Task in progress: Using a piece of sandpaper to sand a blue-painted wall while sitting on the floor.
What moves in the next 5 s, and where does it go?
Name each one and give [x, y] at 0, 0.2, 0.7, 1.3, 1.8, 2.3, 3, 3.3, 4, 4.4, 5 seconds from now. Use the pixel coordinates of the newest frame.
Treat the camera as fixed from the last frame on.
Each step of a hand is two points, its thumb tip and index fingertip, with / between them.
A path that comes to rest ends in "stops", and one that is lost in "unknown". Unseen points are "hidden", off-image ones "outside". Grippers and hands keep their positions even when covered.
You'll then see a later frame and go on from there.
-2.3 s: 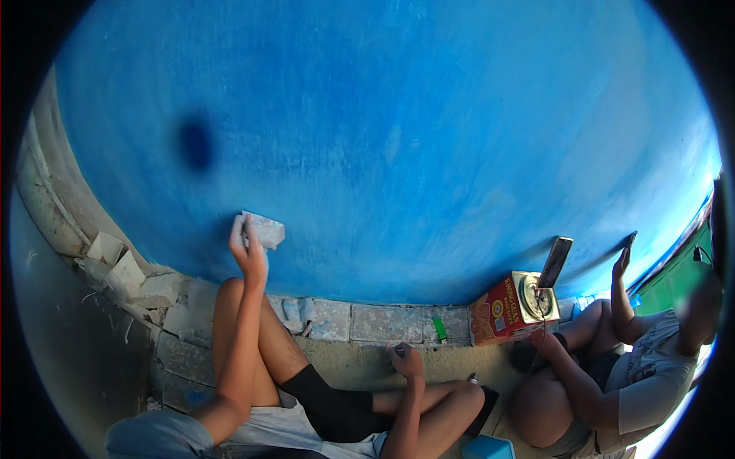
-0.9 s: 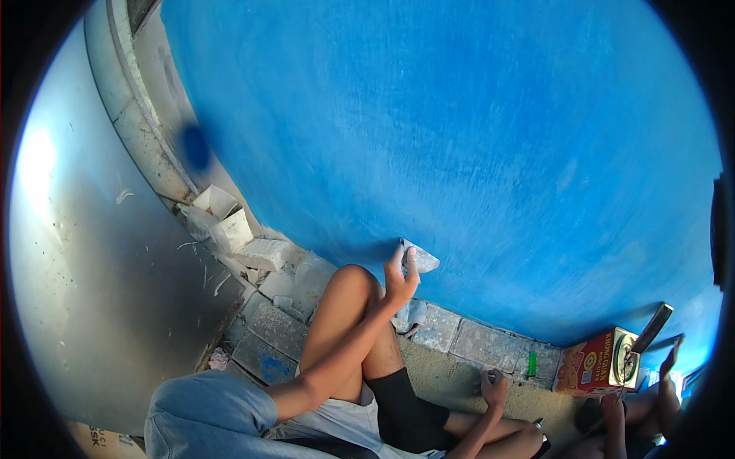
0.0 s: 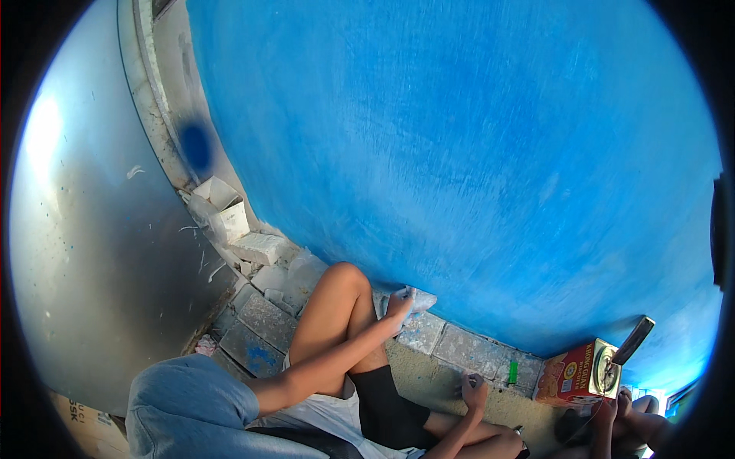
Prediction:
pale folded sandpaper: [418, 299] [422, 297] [429, 291] [458, 279] [433, 293] [432, 294] [430, 295] [433, 296] [431, 294] [428, 292] [438, 264]
left hand: [413, 288]/[416, 293] [419, 285]/[421, 287] [433, 275]/[430, 281] [451, 275]/[452, 279] [434, 285]/[435, 287] [429, 282]/[429, 285] [425, 282]/[423, 292] [426, 282]/[424, 294] [425, 280]/[421, 293] [423, 278]/[420, 287] [434, 264]/[432, 269]
right hand: [464, 373]/[464, 380] [465, 372]/[466, 379] [465, 374]/[465, 381] [466, 375]/[469, 381] [507, 350]/[536, 342] [583, 325]/[641, 310] [517, 365]/[549, 354] [636, 363]/[681, 352] [581, 354]/[624, 329] [534, 351]/[546, 342] [461, 373]/[457, 378]

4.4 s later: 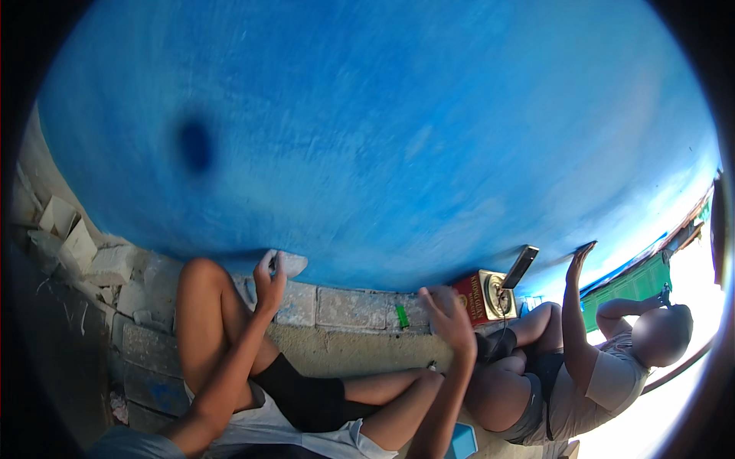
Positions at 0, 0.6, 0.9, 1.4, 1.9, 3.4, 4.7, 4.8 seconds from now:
pale folded sandpaper: [289, 264] [293, 233] [300, 268] [297, 250] [290, 241] [299, 267] [299, 252] [296, 246]
left hand: [280, 251]/[280, 260] [288, 235]/[288, 240] [301, 251]/[298, 255] [293, 247]/[291, 252] [284, 242]/[282, 246] [298, 251]/[292, 256] [298, 250]/[295, 251] [296, 247]/[292, 248]
right hand: [421, 299]/[429, 286] [351, 329]/[349, 334] [351, 331]/[350, 340] [354, 332]/[355, 340] [355, 332]/[356, 338] [353, 330]/[354, 336] [359, 332]/[360, 338] [359, 331]/[359, 337]

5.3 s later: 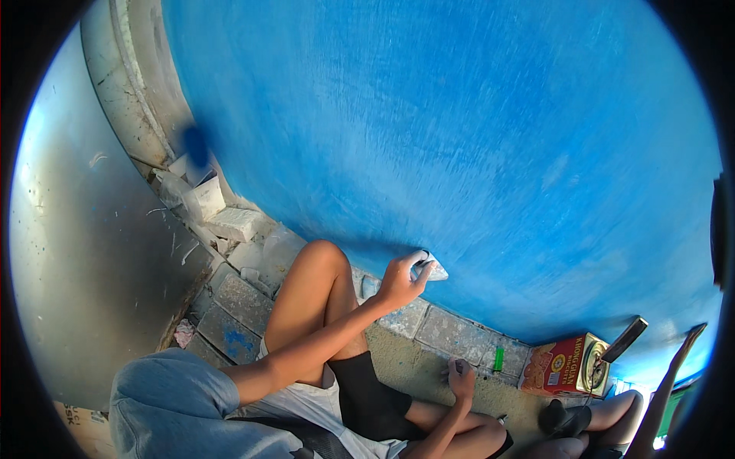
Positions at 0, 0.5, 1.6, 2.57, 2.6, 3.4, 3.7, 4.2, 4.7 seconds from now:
pale folded sandpaper: [432, 267] [433, 259] [426, 274] [415, 246] [419, 239] [394, 246] [390, 246] [401, 260] [381, 237]
left hand: [430, 268]/[428, 267] [430, 255]/[427, 256] [430, 262]/[428, 266] [414, 239]/[411, 241] [415, 236]/[411, 239] [395, 236]/[389, 238] [393, 236]/[389, 235] [406, 245]/[405, 244] [374, 223]/[370, 231]
right hand: [452, 358]/[450, 365] [450, 356]/[450, 362] [451, 360]/[451, 364] [450, 356]/[451, 361] [449, 356]/[450, 361] [450, 359]/[449, 364] [452, 359]/[451, 364] [454, 359]/[453, 363] [556, 396]/[586, 386]

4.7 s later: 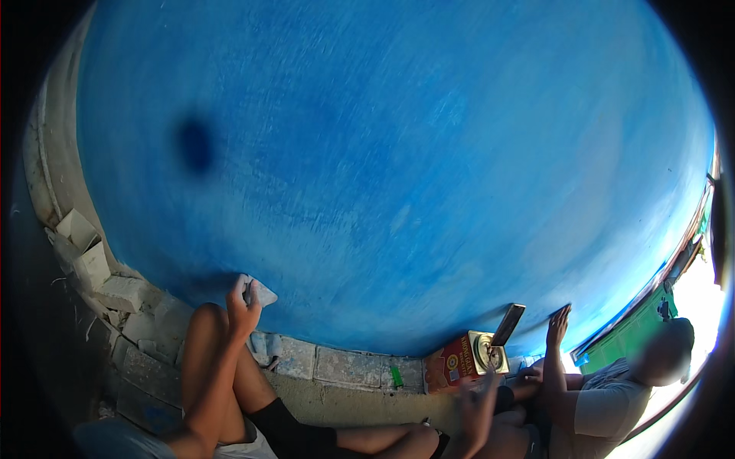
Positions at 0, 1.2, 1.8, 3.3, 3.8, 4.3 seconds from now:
pale folded sandpaper: [261, 293] [263, 293] [275, 297] [280, 303] [284, 304] [286, 304]
left hand: [253, 281]/[250, 289] [258, 282]/[255, 292] [272, 291]/[269, 297] [276, 289]/[273, 295] [280, 292]/[275, 298] [285, 299]/[278, 306]
right hand: [463, 384]/[487, 368] [558, 256]/[596, 230] [372, 392]/[398, 392] [355, 394]/[360, 398] stops

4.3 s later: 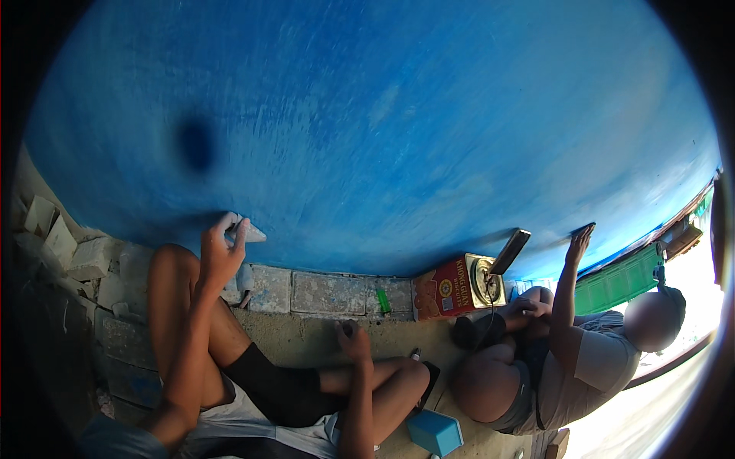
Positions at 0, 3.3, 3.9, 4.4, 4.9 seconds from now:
pale folded sandpaper: [248, 231] [238, 236] [245, 236] [257, 250] [250, 235]
right hand: [336, 323]/[343, 328] [542, 447]/[621, 403] [343, 302]/[357, 299] [319, 316]/[327, 320] [321, 317]/[328, 320]

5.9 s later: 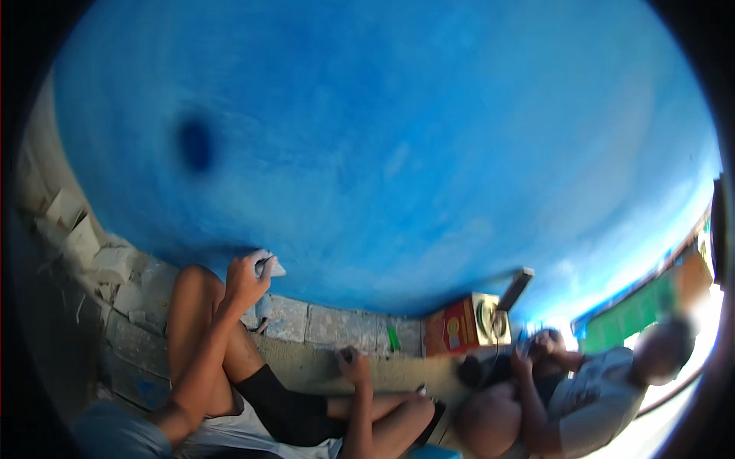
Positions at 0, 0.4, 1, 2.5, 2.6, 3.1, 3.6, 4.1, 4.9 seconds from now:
pale folded sandpaper: [270, 265] [271, 272] [281, 243] [335, 222] [351, 208] [310, 297] [293, 276] stops
left hand: [271, 256]/[269, 257] [273, 258]/[269, 260] [280, 243]/[276, 245] [333, 215]/[328, 217] [348, 205]/[343, 205] [316, 290]/[314, 287] [291, 266]/[287, 273] stops

